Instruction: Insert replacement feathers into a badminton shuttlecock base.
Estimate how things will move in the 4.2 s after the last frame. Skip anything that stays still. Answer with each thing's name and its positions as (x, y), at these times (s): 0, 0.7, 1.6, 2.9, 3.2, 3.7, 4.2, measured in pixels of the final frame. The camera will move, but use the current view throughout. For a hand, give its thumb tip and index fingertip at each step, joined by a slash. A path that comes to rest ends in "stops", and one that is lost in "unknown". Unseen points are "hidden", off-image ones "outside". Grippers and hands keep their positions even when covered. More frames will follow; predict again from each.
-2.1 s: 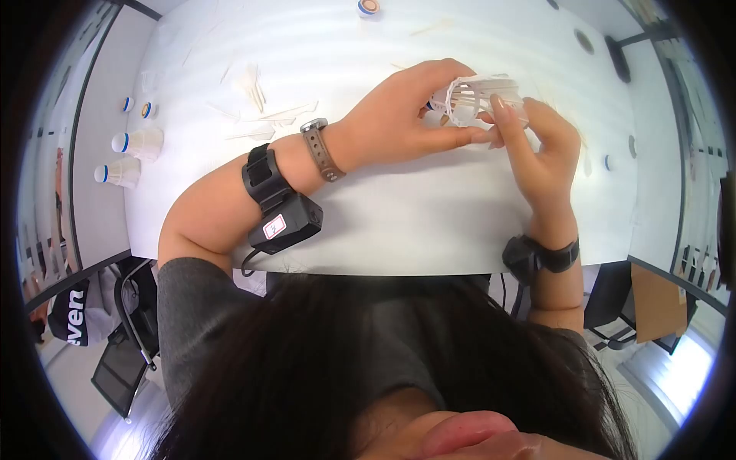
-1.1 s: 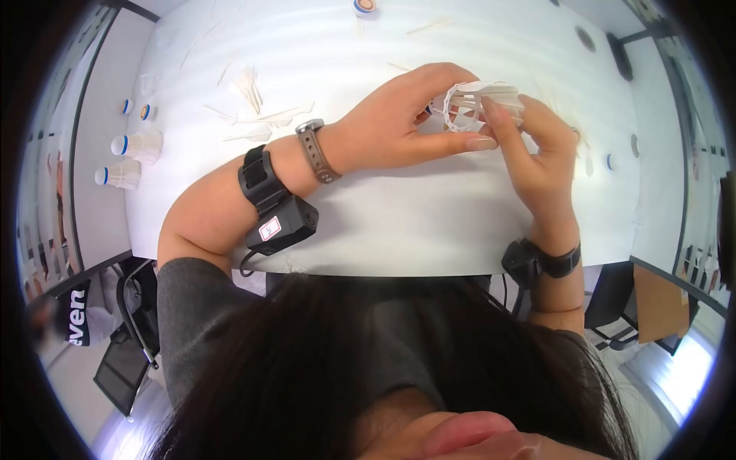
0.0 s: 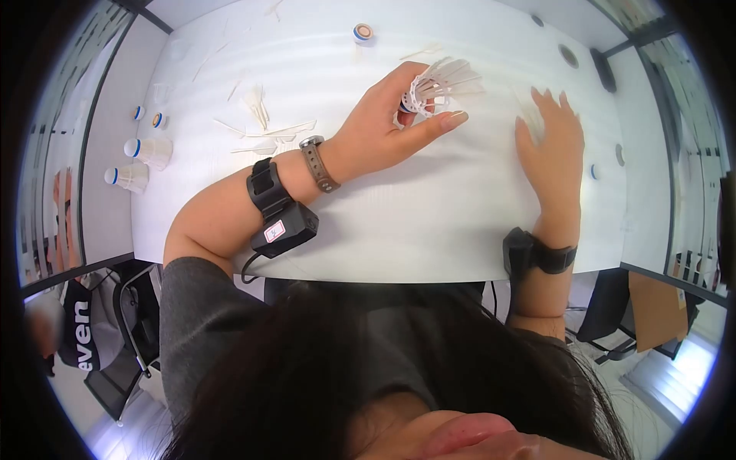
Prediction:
white shuttlecock with blue band: (437, 89) (448, 95) (421, 80) (444, 142) (443, 136) (437, 121) (432, 110)
white feather: hidden hidden (469, 119) (474, 110) (485, 107) (487, 109) (492, 111)
left hand: (459, 125)/(445, 91) (456, 132)/(450, 89) (449, 105)/(434, 90) (440, 152)/(443, 130) (438, 145)/(444, 121) (444, 139)/(448, 114) (436, 133)/(434, 114)
right hand: (525, 120)/(535, 93) (480, 144)/(489, 117) (479, 135)/(472, 89) (473, 120)/(484, 102) (484, 111)/(487, 108) (496, 104)/(491, 105) (496, 106)/(481, 90)

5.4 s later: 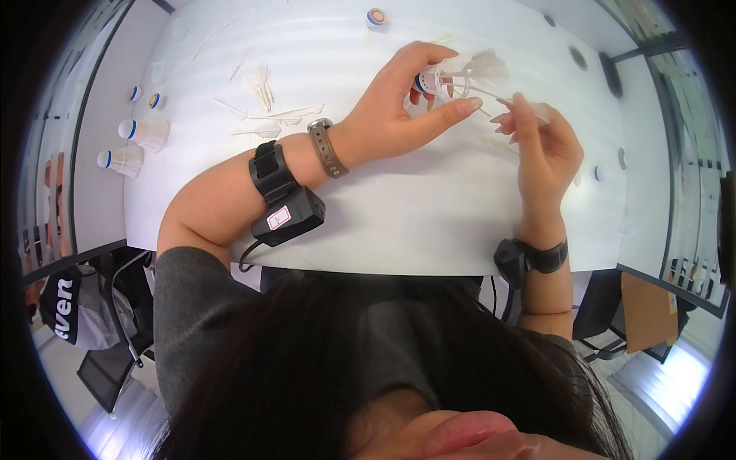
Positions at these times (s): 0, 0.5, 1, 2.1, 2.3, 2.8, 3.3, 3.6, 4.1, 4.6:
white shuttlecock with blue band: (458, 77) (462, 86) (462, 89) (473, 105) (472, 103) (471, 104) (471, 110) (487, 110) (555, 98) (548, 94)
white feather: (508, 101) (506, 106) (501, 109) (490, 112) (491, 113) (491, 114) (486, 116) hidden hidden hidden
left hand: (463, 110)/(459, 66) (464, 120)/(464, 76) (463, 125)/(465, 80) (477, 139)/(476, 99) (475, 139)/(474, 99) (473, 139)/(476, 99) (467, 144)/(475, 102) (468, 155)/(480, 93) (448, 172)/(445, 167) (457, 188)/(451, 179)
right hand: (513, 102)/(506, 103) (507, 108)/(506, 112) (503, 110)/(502, 110) (489, 117)/(489, 124) (490, 117)/(490, 127) (490, 121)/(488, 124) (484, 122)/(481, 126) (503, 112)/(498, 114) (580, 106)/(561, 106) (573, 101)/(554, 109)

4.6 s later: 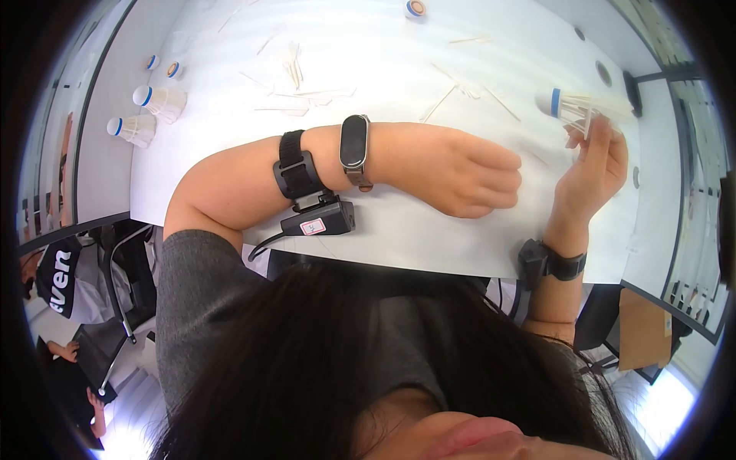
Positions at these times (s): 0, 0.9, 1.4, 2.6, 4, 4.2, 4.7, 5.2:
white shuttlecock with blue band: (581, 108) (588, 106) (585, 105) (473, 38) (453, 35) (461, 48) (469, 65) (466, 63)
white feather: (504, 106) (504, 106) (504, 106) (504, 106) (504, 106) (504, 106) (513, 111) (507, 123)
left hand: (486, 189)/(480, 179) (482, 181)/(465, 179) (478, 185)/(465, 181) (482, 73)/(475, 51) (484, 65)/(474, 66) (494, 80)/(484, 75) (506, 118)/(496, 102) (503, 114)/(491, 103)
right hand: (604, 118)/(585, 123) (611, 121)/(594, 121) (608, 119)/(592, 120) (556, 123)/(546, 111) (503, 134)/(499, 101) (517, 118)/(519, 100) (502, 127)/(507, 125) (488, 137)/(494, 139)

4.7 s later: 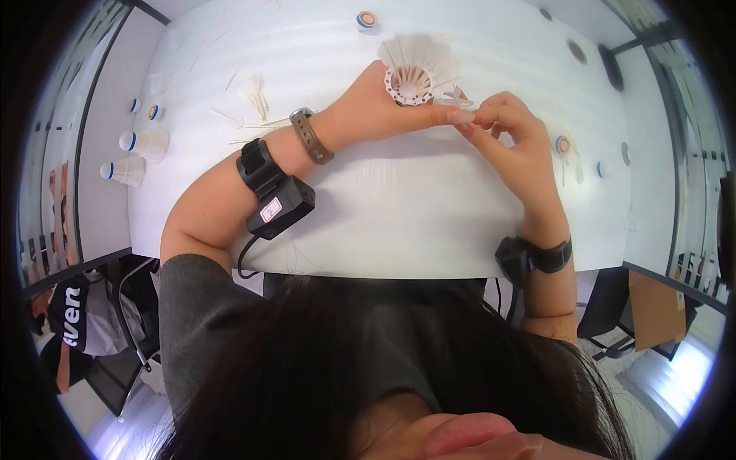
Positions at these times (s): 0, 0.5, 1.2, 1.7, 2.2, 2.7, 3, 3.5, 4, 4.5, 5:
white shuttlecock with blue band: (416, 70) (414, 69) (420, 82) (423, 83) (423, 81) (428, 86) (429, 93) (431, 73) (450, 78) (447, 83) (453, 95)
white feather: (467, 109) (461, 122) (484, 104) (486, 103) (492, 98) (491, 105) (498, 101) (501, 99) (503, 91) (499, 97) (486, 107)
left hand: (460, 118)/(451, 102) (459, 114)/(448, 104) (460, 131)/(451, 113) (463, 129)/(458, 101) (467, 123)/(449, 114) (470, 130)/(452, 117) (459, 128)/(442, 114) (457, 129)/(456, 88) (454, 117)/(460, 65) (452, 119)/(455, 67) (446, 129)/(461, 82)
right hand: (463, 127)/(469, 124) (450, 140)/(458, 140) (478, 111)/(467, 108) (491, 101)/(482, 110) (524, 88)/(505, 89) (500, 99)/(490, 113) (532, 88)/(518, 91) (509, 92)/(499, 106) (520, 98)/(507, 88) (507, 105)/(502, 98) (486, 112)/(488, 116)

